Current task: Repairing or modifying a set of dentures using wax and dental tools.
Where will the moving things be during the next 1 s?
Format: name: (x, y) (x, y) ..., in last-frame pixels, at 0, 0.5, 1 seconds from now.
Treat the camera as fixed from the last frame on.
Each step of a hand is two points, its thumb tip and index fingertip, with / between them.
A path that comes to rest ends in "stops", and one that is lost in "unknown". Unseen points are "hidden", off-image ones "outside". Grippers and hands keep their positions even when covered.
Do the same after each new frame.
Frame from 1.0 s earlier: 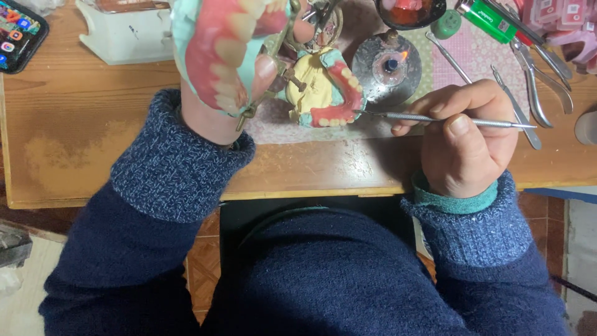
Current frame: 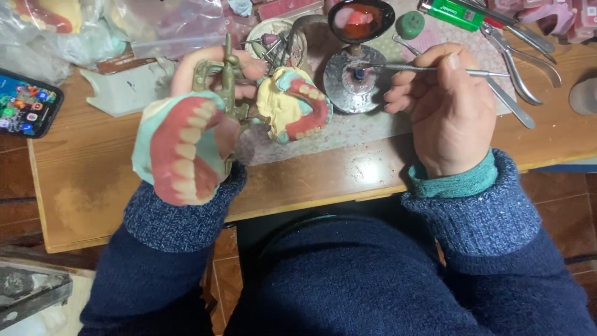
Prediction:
upper denture on brass articulator: (189, 138) (200, 133) (220, 140)
left hand: (240, 123)/(234, 58) (234, 105)/(244, 59) (228, 88)/(237, 65)

